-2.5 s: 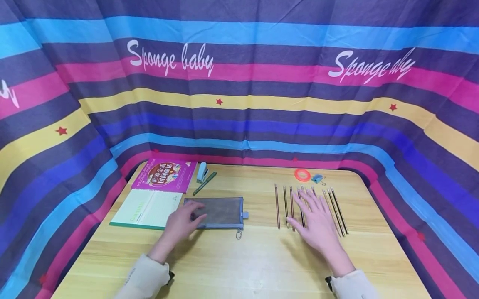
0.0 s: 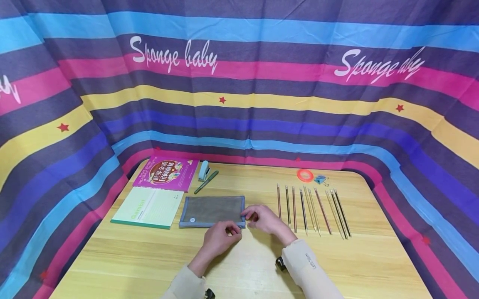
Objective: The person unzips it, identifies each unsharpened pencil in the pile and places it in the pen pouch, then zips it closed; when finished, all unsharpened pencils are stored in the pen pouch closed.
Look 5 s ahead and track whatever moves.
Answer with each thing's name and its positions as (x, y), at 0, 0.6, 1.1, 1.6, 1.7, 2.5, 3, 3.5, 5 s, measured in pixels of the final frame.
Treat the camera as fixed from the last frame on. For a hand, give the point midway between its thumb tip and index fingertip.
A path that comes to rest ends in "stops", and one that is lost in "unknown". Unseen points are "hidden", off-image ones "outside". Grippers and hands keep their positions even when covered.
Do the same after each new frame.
left hand: (239, 239) (238, 232) (237, 228) (237, 227) (237, 227) (237, 226) (235, 226) (233, 224) (216, 225)
right hand: (244, 224) (242, 223) (239, 223) (240, 222) (240, 222) (241, 221) (244, 220) (245, 220) (252, 216)

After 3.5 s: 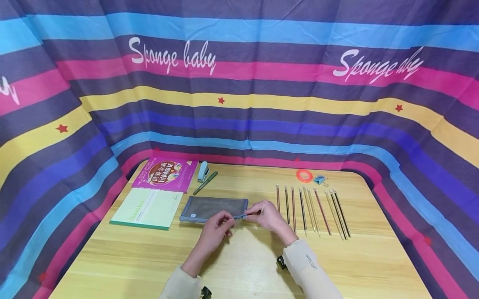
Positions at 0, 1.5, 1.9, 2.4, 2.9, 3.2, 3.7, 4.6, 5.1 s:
gray mesh zipper pen pouch: (215, 209) (221, 210) (223, 209) (227, 208) (229, 207) (230, 207) (229, 207) stops
left hand: (232, 225) (215, 226) (209, 225) (199, 225) (190, 223) (187, 224) (185, 224) (185, 226) (192, 222)
right hand: (244, 220) (251, 217) (253, 216) (257, 214) stops

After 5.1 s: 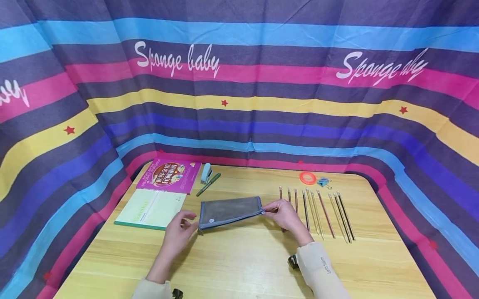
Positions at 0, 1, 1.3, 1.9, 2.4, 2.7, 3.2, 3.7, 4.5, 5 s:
left hand: (195, 223) (234, 220) (233, 218) (233, 219) (234, 217) (233, 215) (232, 212) (230, 209) stops
right hand: (262, 215) (259, 216) (259, 215) (258, 216) (259, 209) (263, 209) (288, 204) (331, 195) (358, 200) (358, 210)

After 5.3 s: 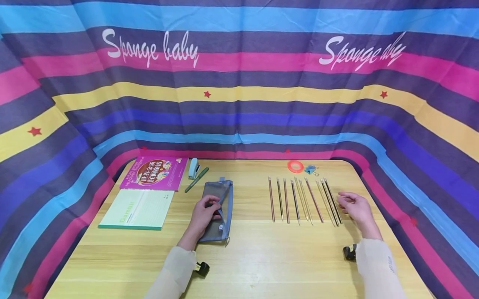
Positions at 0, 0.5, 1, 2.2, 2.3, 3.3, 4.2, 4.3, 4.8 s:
black unsharpened pencil: (333, 202) (331, 201) (331, 201) (334, 202) (334, 200) (304, 192) (252, 209) (249, 210) (240, 211)
right hand: (340, 198) (332, 200) (332, 200) (334, 199) (335, 198) (305, 191) (252, 209) (248, 210) (238, 210)

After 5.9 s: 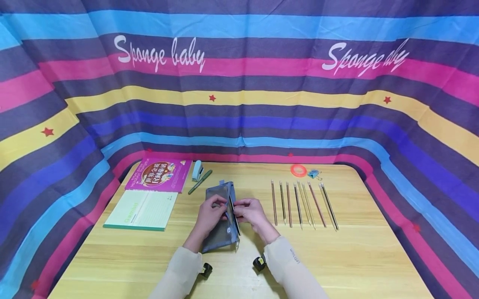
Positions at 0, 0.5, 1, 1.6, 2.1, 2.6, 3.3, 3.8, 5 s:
right hand: (231, 209) (230, 211) (230, 211) (229, 211) (235, 207) (283, 190) (340, 196) (334, 201) (331, 205)

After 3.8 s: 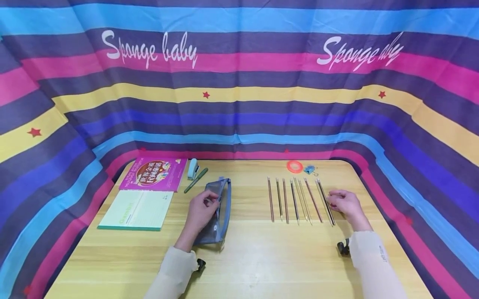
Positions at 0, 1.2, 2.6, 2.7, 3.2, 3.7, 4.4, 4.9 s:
black unsharpened pencil: (326, 203) (327, 204) (314, 197) (308, 196) (285, 199) (258, 206) (239, 210) (235, 210)
right hand: (330, 197) (328, 201) (314, 192) (309, 192) (285, 194) (258, 202) (236, 205) (231, 205)

